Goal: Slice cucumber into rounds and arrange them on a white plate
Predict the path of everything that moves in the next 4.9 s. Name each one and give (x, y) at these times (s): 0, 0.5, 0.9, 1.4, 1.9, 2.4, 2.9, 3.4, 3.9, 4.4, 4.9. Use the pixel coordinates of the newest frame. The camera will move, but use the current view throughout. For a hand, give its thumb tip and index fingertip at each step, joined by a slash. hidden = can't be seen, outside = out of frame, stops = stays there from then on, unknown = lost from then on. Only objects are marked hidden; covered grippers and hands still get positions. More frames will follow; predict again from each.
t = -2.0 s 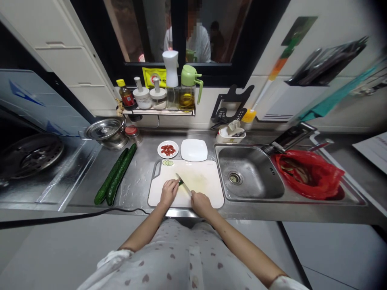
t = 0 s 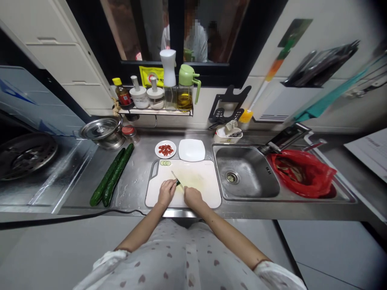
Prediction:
right hand: (187, 192)/(185, 192) (185, 190)/(183, 189) (188, 194)/(186, 193) (185, 190)/(183, 189) (186, 191)/(183, 189) (189, 195)/(186, 193) (183, 187)/(181, 185) (186, 191)/(183, 189) (182, 186)/(181, 184) (185, 189)/(183, 187) (191, 197)/(189, 196)

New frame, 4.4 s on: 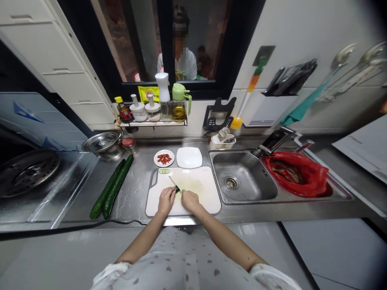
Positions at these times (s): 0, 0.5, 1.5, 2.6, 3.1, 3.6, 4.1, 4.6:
kitchen knife: (177, 187) (183, 195) (191, 193) (196, 197) (195, 193) stops
thin cucumber slice: hidden hidden hidden (188, 190) (174, 175) (169, 172) stops
left hand: (174, 191)/(177, 187) (174, 191)/(177, 187) (171, 189)/(172, 186) (188, 189)/(188, 188) (172, 175)/(172, 175) (166, 172)/(166, 171) stops
right hand: (184, 196)/(182, 194) (191, 203)/(188, 203) (201, 201)/(199, 201) (202, 200)/(199, 193) (207, 202)/(205, 193) stops

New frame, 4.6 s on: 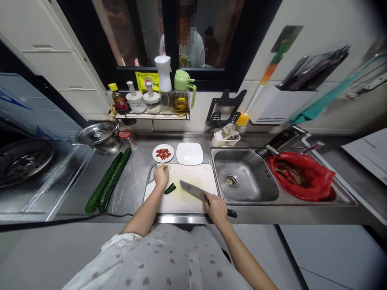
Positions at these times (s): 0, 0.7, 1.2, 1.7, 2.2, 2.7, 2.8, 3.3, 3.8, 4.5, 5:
kitchen knife: (195, 191) (190, 185) (183, 184) (177, 186) (176, 185) (179, 189) (178, 187) (176, 185) (175, 184) (175, 186) (177, 188)
left hand: (166, 169)/(168, 167) (172, 189)/(173, 185) stops
right hand: (207, 202)/(205, 192) (198, 196)/(198, 196) (190, 195)/(189, 194) (185, 196)/(184, 195) (184, 196)/(183, 195) (187, 200)/(185, 199) (185, 198)/(184, 198) (183, 196)/(182, 195) (182, 194)/(180, 193) (183, 196)/(181, 196) (185, 199)/(182, 198)

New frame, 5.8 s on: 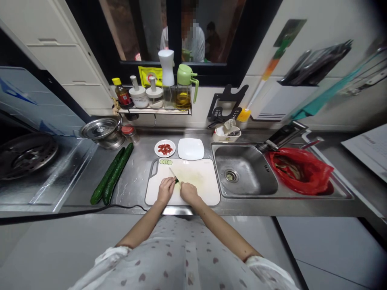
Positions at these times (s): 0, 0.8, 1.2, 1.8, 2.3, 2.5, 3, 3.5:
kitchen knife: (177, 178) (177, 179) (176, 178) (179, 183) (175, 176) (176, 177) (183, 187) (189, 183)
right hand: (184, 188)/(181, 187) (185, 189)/(182, 188) (183, 187)/(181, 186) (187, 193)/(185, 192) (181, 184)/(179, 183) (182, 186)/(180, 184) (191, 197)/(189, 196) (200, 194)/(198, 194)

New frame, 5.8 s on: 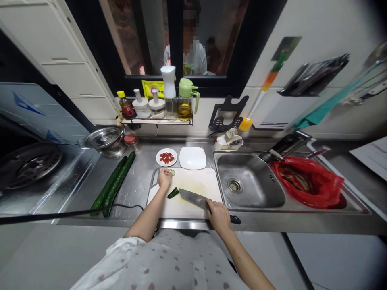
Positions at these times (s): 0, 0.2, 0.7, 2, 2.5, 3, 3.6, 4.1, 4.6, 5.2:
kitchen knife: (195, 199) (196, 199) (196, 199) (196, 198) (195, 185) (184, 183) (180, 189) (180, 190) (184, 198) (180, 192)
left hand: (170, 173)/(168, 172) (170, 173)/(169, 171) (169, 173)/(170, 171) (170, 174)/(172, 173) (172, 186)/(172, 185) (174, 195)/(175, 190) (174, 193)/(177, 189) stops
right hand: (209, 209)/(207, 200) (209, 209)/(207, 201) (210, 209)/(207, 200) (209, 210)/(206, 202) (203, 196)/(201, 194) (190, 193)/(190, 194) (187, 199)/(186, 198) (188, 202)/(187, 200) (192, 209)/(190, 208) (187, 203)/(186, 202)

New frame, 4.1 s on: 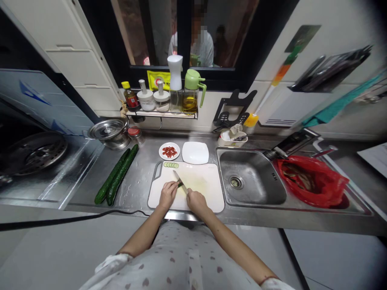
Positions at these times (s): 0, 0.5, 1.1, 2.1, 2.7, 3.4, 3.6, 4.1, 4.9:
kitchen knife: (182, 184) (186, 192) (182, 186) (180, 182) (183, 187) (180, 182) (179, 181) (180, 184) (178, 180)
right hand: (190, 195)/(188, 194) (194, 202)/(192, 201) (189, 196)/(187, 195) (186, 192)/(184, 190) (189, 197)/(187, 196) (186, 192)/(184, 191) (184, 190)/(182, 188) (187, 196)/(185, 193) (185, 192)/(183, 188)

